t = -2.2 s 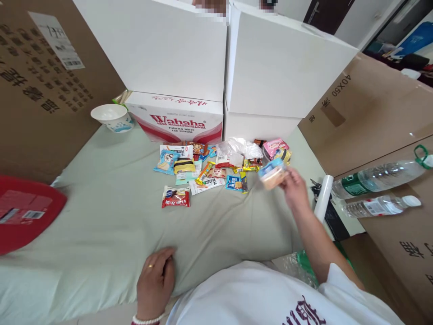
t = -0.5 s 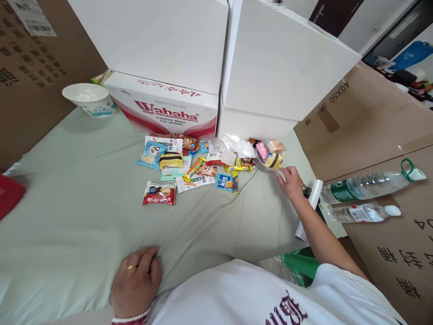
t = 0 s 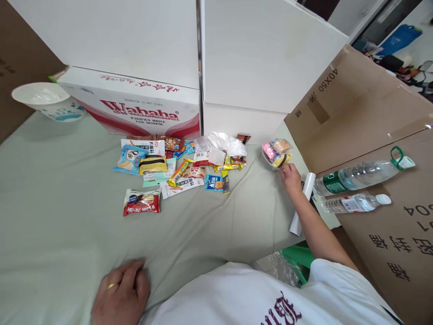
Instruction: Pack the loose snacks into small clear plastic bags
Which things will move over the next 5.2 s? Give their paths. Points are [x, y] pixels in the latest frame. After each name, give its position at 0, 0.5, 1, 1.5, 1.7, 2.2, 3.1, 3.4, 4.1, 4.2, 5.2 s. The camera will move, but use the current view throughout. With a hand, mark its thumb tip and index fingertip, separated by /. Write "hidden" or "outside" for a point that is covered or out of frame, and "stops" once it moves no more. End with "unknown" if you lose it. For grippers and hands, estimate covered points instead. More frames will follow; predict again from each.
wrapped orange and blue snack pack: [281, 145] [290, 124] hidden hidden hidden hidden hidden hidden hidden hidden hidden
clear bowl of wrapped snacks: [277, 154] [286, 131] stops
clear plastic bag: hidden hidden [236, 148] [237, 143] [249, 177] [205, 185] [201, 209] [204, 216] [198, 223] [199, 223] [193, 237]
yellow snack packet with black stripe: [153, 164] [153, 164] [153, 164] [153, 164] [153, 164] [178, 171] [186, 206] stops
light blue snack packet: [130, 159] [130, 159] [130, 159] [130, 159] [130, 159] [162, 155] [172, 162] stops
left hand: [139, 271]/[145, 263] [140, 270]/[145, 262] [137, 273]/[142, 267] [129, 277]/[139, 269] [90, 253]/[99, 245] [162, 159]/[156, 155] [193, 218]/[196, 222] [200, 227]/[197, 224] [170, 232]/[172, 234] [172, 234]/[173, 235] [164, 222]/[170, 231]
right hand: [282, 170]/[280, 170] [284, 144]/[283, 140] [252, 146]/[248, 144] [240, 146]/[240, 144] [250, 169]/[246, 168] [202, 177]/[201, 178] [201, 219]/[207, 216] [205, 218]/[212, 219] [218, 211]/[222, 208] stops

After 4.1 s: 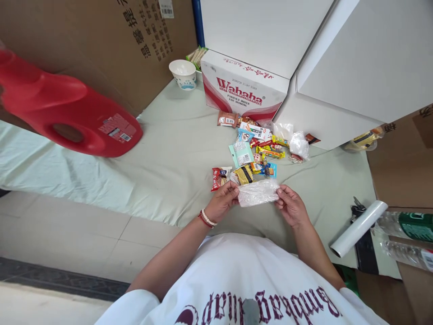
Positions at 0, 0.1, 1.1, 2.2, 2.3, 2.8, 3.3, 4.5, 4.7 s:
clear plastic bag: [258, 192] [259, 192] [256, 200] [241, 193] [246, 200] [242, 214] [248, 211] [254, 223] [254, 223]
mint green snack packet: [242, 153] [242, 153] [242, 153] [242, 153] [242, 153] [242, 153] [242, 153] [237, 155] [251, 137]
left hand: [241, 188]/[236, 191] [241, 190]/[236, 192] [241, 178]/[238, 188] [227, 185]/[229, 190] [223, 186]/[224, 191] [204, 178]/[206, 184] [230, 207]/[220, 190] [238, 231]/[239, 205] [237, 227]/[234, 199]
right hand: [278, 190]/[277, 190] [278, 191]/[278, 191] [279, 188]/[279, 190] [249, 208]/[249, 208] [262, 202]/[261, 204] [280, 198]/[284, 201] [283, 195]/[286, 201] [245, 152]/[247, 155] [261, 139]/[259, 140]

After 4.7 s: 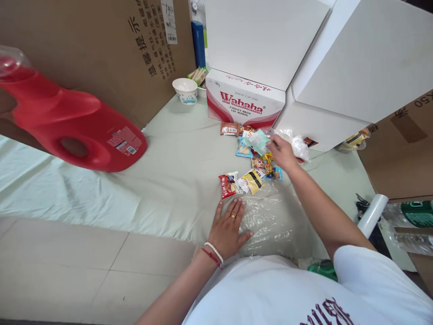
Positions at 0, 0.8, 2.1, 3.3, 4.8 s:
clear plastic bag: [267, 223] [267, 223] [267, 223] [270, 212] [270, 213]
mint green snack packet: [258, 142] [264, 214] [264, 214] [264, 214] [267, 210]
blue cracker packet: [275, 173] [278, 176] [268, 217] [267, 219] [270, 217]
left hand: [253, 233]/[246, 204] [245, 225]/[243, 204] [233, 261]/[250, 252] [241, 204]/[231, 189] [270, 219]/[268, 222]
right hand: [267, 143]/[265, 145] [275, 176]/[274, 169] [280, 221]/[275, 206] [265, 191]/[264, 187] [282, 212]/[283, 216]

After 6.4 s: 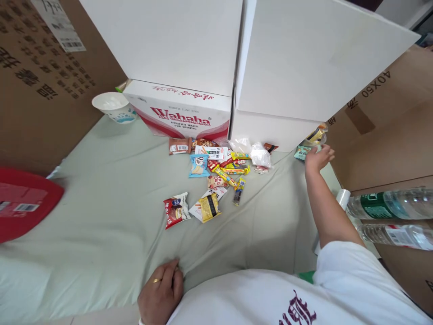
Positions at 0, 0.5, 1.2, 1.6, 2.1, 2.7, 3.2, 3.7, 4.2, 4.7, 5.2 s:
clear plastic bag: [239, 145] [227, 143] [223, 140] [236, 221] [231, 230] [208, 231] [220, 238] [232, 227] [219, 228] [205, 227] [224, 256]
left hand: [175, 265]/[179, 259] [176, 269]/[180, 262] [172, 272]/[180, 265] [224, 233]/[216, 223] [222, 236]/[225, 236] [157, 241]/[153, 244] [186, 258]/[184, 252] [223, 235]/[224, 237] [189, 225]/[192, 229] [166, 237]/[170, 235] [217, 243]/[216, 241]
right hand: [313, 146]/[312, 143] [234, 144]/[235, 141] [227, 140]/[227, 141] [232, 232]/[236, 236] [233, 233]/[232, 233] [245, 229]/[248, 230] [240, 231]/[247, 233] [237, 234]/[236, 230] [240, 230]/[243, 230] [231, 238]/[231, 239] [221, 242]/[221, 243]

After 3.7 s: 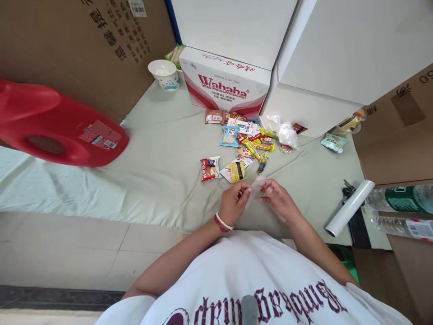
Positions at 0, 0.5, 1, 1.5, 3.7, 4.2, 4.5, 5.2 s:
clear plastic bag: [256, 188] [245, 186] [236, 182] [248, 207] [222, 208] [227, 203] [231, 209] [235, 207]
left hand: [251, 189]/[250, 193] [227, 172]/[226, 179] [214, 174]/[214, 176] [251, 187]/[248, 188] unknown
right hand: [265, 186]/[261, 188] [268, 184]/[269, 188] [262, 186]/[260, 189] [253, 189]/[252, 191] [257, 185]/[262, 185] [252, 197]/[251, 181] [238, 202]/[236, 205] [276, 225]/[271, 226]

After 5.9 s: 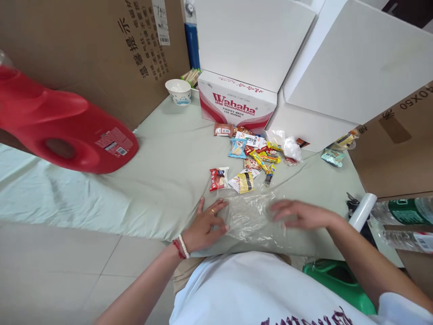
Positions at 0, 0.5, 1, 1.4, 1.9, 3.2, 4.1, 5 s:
clear plastic bag: [254, 217] [254, 217] [254, 217] [254, 217] [254, 217] [254, 217] [246, 207] [249, 210]
long white snack packet: [250, 140] [247, 138] [247, 170] [241, 182] [256, 179] [241, 214] [245, 217] [252, 210]
long white snack packet: [236, 183] [236, 183] [236, 183] [238, 188] [253, 182] [237, 217] [242, 219] [250, 212]
left hand: [227, 227]/[226, 231] [215, 244]/[230, 229] [216, 250]/[235, 234] [222, 246]/[235, 234] [225, 232]/[227, 218] [205, 245]/[212, 241] [218, 203]/[206, 183] [240, 217]/[246, 212]
right hand: [279, 220]/[270, 218] [256, 145]/[256, 139] [250, 173]/[252, 174] [250, 183]/[238, 175] [264, 189]/[263, 178] [252, 242]/[248, 222] [245, 198]/[245, 191] [253, 225]/[243, 219]

